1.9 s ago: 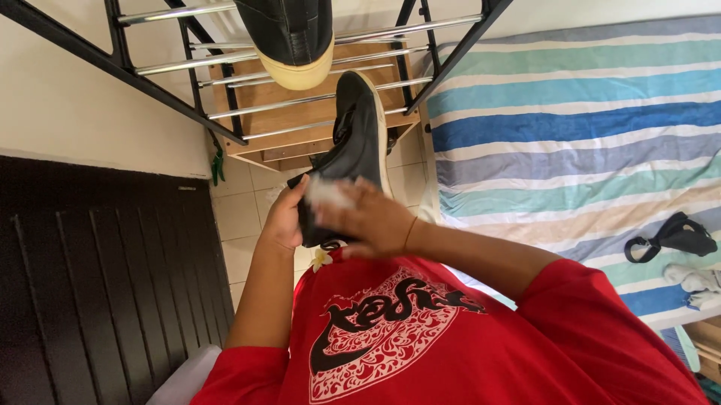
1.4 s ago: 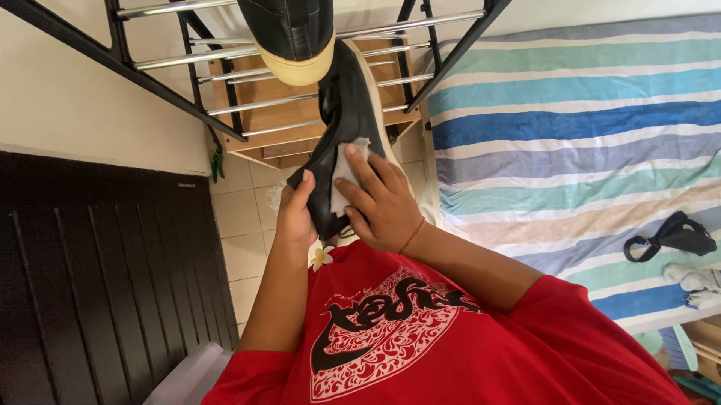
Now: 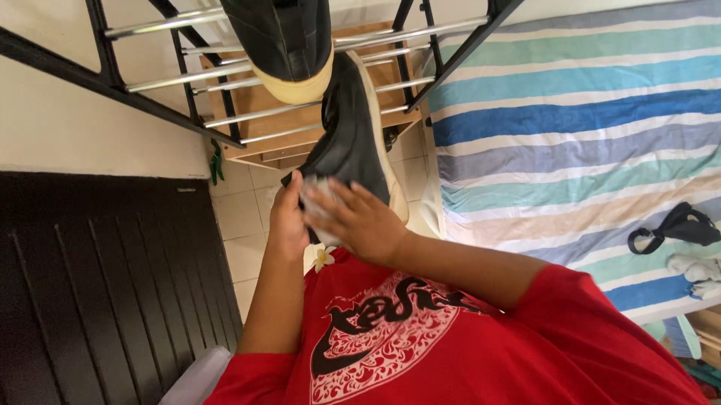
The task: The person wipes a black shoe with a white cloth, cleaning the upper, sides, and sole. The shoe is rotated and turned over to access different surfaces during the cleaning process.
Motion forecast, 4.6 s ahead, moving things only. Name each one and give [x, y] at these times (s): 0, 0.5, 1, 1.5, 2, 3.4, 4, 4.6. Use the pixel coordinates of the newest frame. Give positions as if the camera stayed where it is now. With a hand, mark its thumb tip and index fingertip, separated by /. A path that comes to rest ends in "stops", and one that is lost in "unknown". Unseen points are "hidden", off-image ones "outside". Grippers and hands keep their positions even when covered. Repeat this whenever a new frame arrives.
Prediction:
black high-top shoe with cream sole: [350, 146] [335, 164] [338, 180] [343, 167] [349, 152] [353, 163] [341, 178] [332, 181]
white cloth: [319, 208] [310, 239] [334, 231] [340, 215] [333, 207] [347, 225] [367, 181] [364, 189]
left hand: [296, 175]/[314, 178] [278, 182]/[293, 188] [284, 187]/[298, 197] [294, 181]/[305, 189] [313, 173]/[321, 182] [310, 183]/[327, 186] [302, 197]/[318, 190] [286, 199]/[306, 187]
right hand: [329, 233]/[302, 214] [338, 250]/[307, 251] [346, 251]/[321, 231] [356, 231]/[335, 203] [320, 249]/[315, 199] [338, 268]/[338, 217] [358, 226]/[352, 170] [350, 234]/[351, 176]

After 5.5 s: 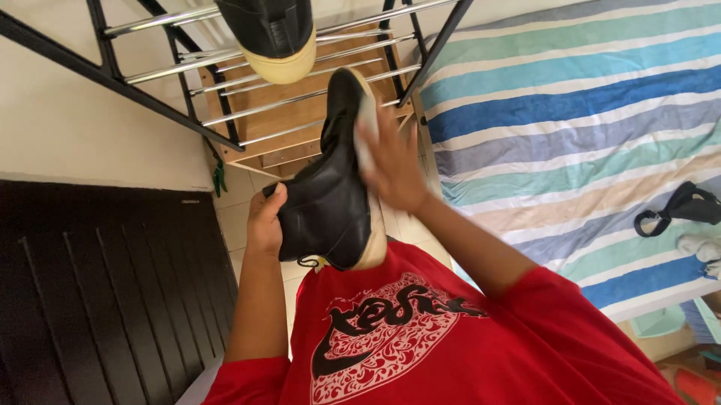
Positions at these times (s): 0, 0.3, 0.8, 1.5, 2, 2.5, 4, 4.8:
black high-top shoe with cream sole: [336, 180] [331, 168] [347, 174] [351, 149] [345, 152] [338, 148] [332, 182] [331, 201]
white cloth: [366, 135] [336, 222] [333, 231] [310, 184] [301, 206] [317, 208] [344, 157] [345, 142]
left hand: [280, 188]/[298, 188] [281, 186]/[297, 190] [307, 179]/[317, 181] [298, 165]/[314, 170] [292, 164]/[302, 178] [285, 163]/[300, 166] [312, 178]/[317, 182] [323, 183]/[323, 183]
right hand: [362, 167]/[356, 123] [348, 285]/[324, 233] [348, 291]/[327, 244] [309, 249]/[297, 184] [305, 278]/[289, 213] [317, 264]/[300, 209] [344, 204]/[333, 153] [353, 166]/[342, 158]

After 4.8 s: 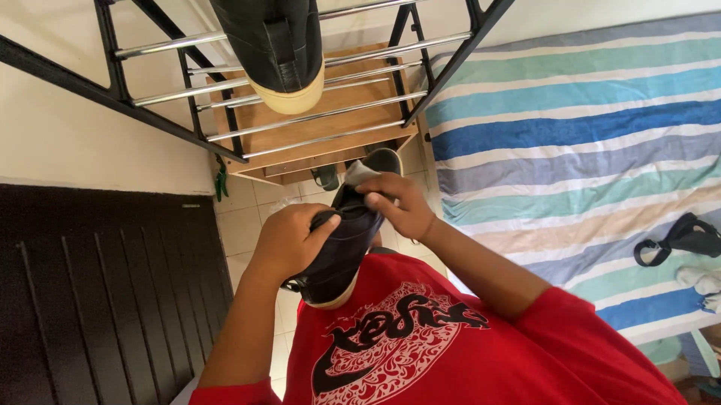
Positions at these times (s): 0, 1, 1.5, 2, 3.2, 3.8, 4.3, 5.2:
black high-top shoe with cream sole: [344, 234] [343, 227] [354, 231] [349, 214] [365, 194] [339, 187] [348, 182] [353, 184]
white cloth: [359, 173] [358, 183] [371, 176] [387, 169] [344, 203] [347, 193] [340, 192] [336, 198]
left hand: [338, 218]/[337, 215] [314, 216]/[309, 191] [350, 239]/[334, 219] [330, 207]/[313, 201] [343, 212]/[338, 202] [324, 199]/[321, 195] stops
right hand: [367, 199]/[356, 189] [357, 223]/[358, 202] [364, 228]/[366, 211] [398, 174]/[389, 167] [347, 222]/[338, 188] [342, 228]/[337, 188] [339, 226]/[331, 186] [336, 232]/[324, 197]

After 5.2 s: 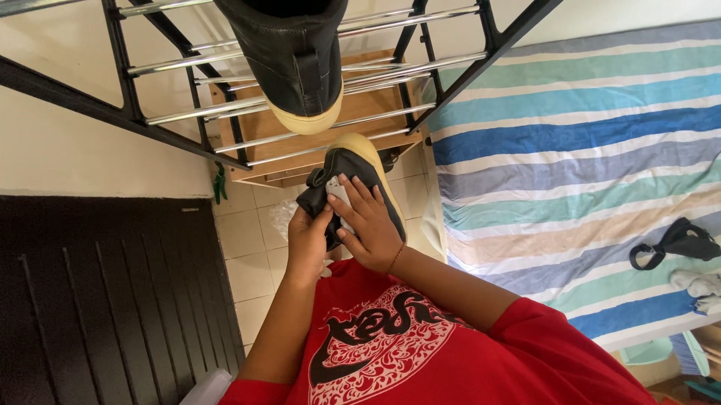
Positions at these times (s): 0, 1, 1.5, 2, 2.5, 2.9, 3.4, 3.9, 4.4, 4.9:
black high-top shoe with cream sole: [355, 186] [353, 187] [342, 209] [341, 205] [320, 187] [308, 182] [311, 187] [322, 184] [342, 182] [339, 185]
white cloth: [338, 198] [332, 194] [350, 163] [342, 167] [348, 184] [382, 204] [360, 200] [353, 186] [322, 210] [321, 213]
left hand: [330, 200]/[328, 195] [320, 199]/[320, 191] [315, 202]/[317, 200] [315, 201]/[318, 195] [295, 195]/[296, 191] [263, 197]/[265, 190] [275, 203]/[276, 198] [300, 203]/[300, 196] [305, 210]/[305, 201] [304, 209]/[306, 199]
right hand: [338, 231]/[327, 197] [331, 232]/[321, 189] [344, 189]/[338, 148] [334, 193]/[334, 150] [344, 206]/[339, 171] [374, 226]/[377, 191] [365, 230]/[352, 188] [354, 210]/[343, 175] [321, 257]/[303, 210] [329, 243]/[307, 212]

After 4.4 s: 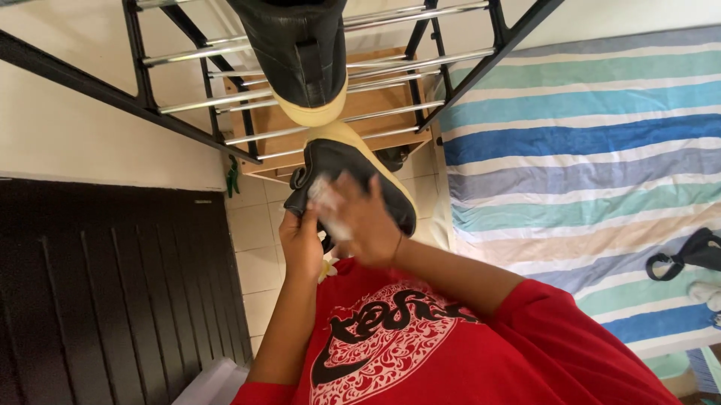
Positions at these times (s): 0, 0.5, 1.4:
black high-top shoe with cream sole: [347, 178] [344, 180] [328, 188]
white cloth: [326, 205] [324, 208] [337, 176]
left hand: [309, 204]/[310, 195] [308, 203]/[310, 193] [294, 197]/[311, 204]
right hand: [324, 252]/[307, 204] [331, 238]/[310, 206] [342, 205]/[324, 172]

